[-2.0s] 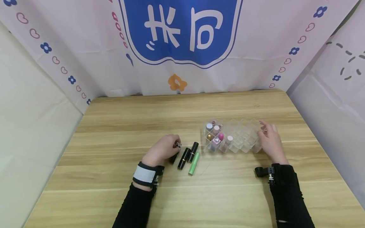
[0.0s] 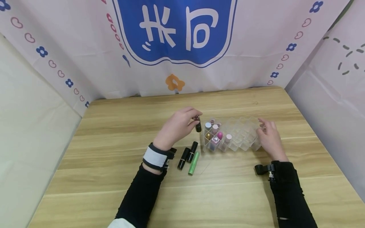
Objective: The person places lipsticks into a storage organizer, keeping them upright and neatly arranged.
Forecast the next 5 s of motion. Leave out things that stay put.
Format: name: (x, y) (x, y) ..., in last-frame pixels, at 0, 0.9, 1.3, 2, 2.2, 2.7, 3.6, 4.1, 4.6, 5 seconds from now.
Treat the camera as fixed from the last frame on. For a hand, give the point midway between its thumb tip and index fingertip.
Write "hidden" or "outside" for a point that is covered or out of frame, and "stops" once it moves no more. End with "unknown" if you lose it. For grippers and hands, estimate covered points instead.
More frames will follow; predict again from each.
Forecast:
black lipstick with shiny metallic top: (197, 124) (212, 121) (218, 121) (224, 124) (224, 125) (224, 128) (224, 132) stops
left hand: (196, 118) (211, 116) (217, 116) (222, 120) (222, 121) (222, 124) (223, 129) (222, 129) (222, 129) (219, 127)

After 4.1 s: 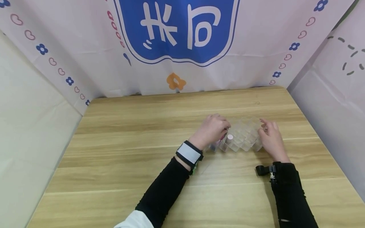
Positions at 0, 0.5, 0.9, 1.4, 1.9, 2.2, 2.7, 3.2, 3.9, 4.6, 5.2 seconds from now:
black lipstick with gold band: (183, 160) (183, 160) (183, 160) (183, 160) (183, 160) (183, 160) (183, 160) (184, 159) (181, 156) (180, 145) (185, 134)
left hand: (223, 129) (223, 129) (220, 127) (209, 129) (191, 135) (186, 141) (182, 150) (183, 151) (181, 148) (180, 140) (183, 130)

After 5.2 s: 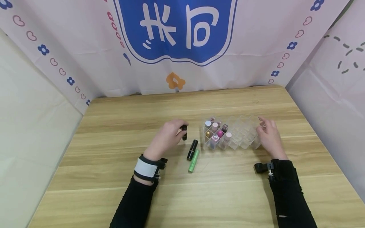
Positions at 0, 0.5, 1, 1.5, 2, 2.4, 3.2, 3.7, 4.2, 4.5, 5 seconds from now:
black lipstick with gold band: (184, 132) (195, 125) (207, 122) (220, 123) (228, 124) (231, 125) (233, 129) (233, 131) stops
left hand: (183, 129) (194, 121) (208, 118) (219, 119) (228, 120) (231, 122) (232, 126) (232, 128) (231, 130) stops

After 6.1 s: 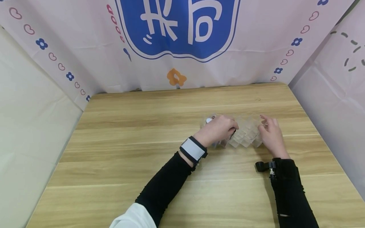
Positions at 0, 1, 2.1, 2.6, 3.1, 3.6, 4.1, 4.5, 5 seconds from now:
black lipstick with gold band: hidden hidden (193, 148) (193, 148) (193, 148) (193, 148) (192, 148) (189, 145) (189, 139)
left hand: (232, 129) (220, 127) (195, 133) (191, 138) (193, 141) (192, 140) (190, 141) (189, 136) (188, 132)

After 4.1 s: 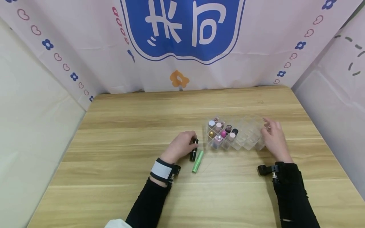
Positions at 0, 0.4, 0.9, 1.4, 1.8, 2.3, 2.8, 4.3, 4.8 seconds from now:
black lipstick with gold band: (194, 150) (191, 147) (191, 140) (196, 130) (203, 127) (213, 123) (225, 122) (242, 135) (241, 139)
left hand: (193, 142) (192, 138) (191, 134) (194, 125) (202, 123) (213, 118) (224, 118) (241, 133) (241, 137)

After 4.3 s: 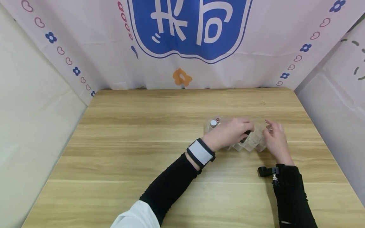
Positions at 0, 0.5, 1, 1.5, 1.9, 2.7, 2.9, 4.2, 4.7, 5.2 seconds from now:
left hand: (244, 133) (243, 138) (241, 137) (241, 137) (242, 137) (230, 129) (222, 128) (200, 153) (199, 157) (198, 156)

